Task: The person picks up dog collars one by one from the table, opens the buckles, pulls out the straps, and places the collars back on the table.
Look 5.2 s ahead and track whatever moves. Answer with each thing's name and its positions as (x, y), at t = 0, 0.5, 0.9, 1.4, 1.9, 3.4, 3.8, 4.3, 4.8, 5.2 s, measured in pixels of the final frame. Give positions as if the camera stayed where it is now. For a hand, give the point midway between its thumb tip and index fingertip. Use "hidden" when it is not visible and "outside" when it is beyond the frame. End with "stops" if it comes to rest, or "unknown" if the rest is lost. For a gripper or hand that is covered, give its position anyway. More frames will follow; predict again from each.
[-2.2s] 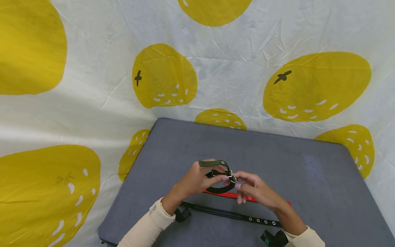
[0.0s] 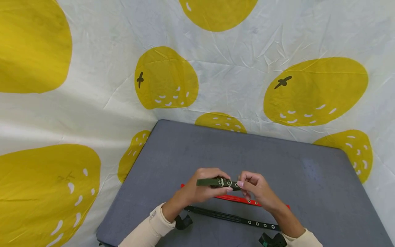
dark green dog collar: (221, 183) (221, 185) (223, 187) (225, 187) (226, 189) (225, 184) (225, 186) (227, 191) (228, 187) (232, 179)
left hand: (235, 188) (234, 190) (234, 191) (235, 192) (237, 193) (231, 188) (232, 189) (230, 183) (226, 180) (221, 176)
right hand: (245, 188) (240, 189) (246, 192) (243, 191) (244, 192) (245, 190) (240, 191) (247, 188) (257, 181) (264, 175)

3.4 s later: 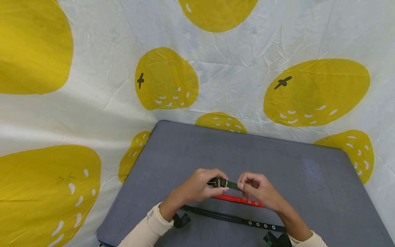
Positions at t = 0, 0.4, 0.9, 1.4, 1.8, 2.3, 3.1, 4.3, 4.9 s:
dark green dog collar: (225, 184) (225, 186) (227, 191) (228, 187) (232, 179) (235, 179) (239, 182) (238, 174) (237, 179)
left hand: (231, 188) (231, 189) (229, 183) (226, 180) (221, 176) (210, 158) (201, 153) (192, 162) (194, 168)
right hand: (245, 190) (240, 191) (247, 188) (257, 181) (264, 175) (276, 170) (287, 172) (285, 169) (288, 182)

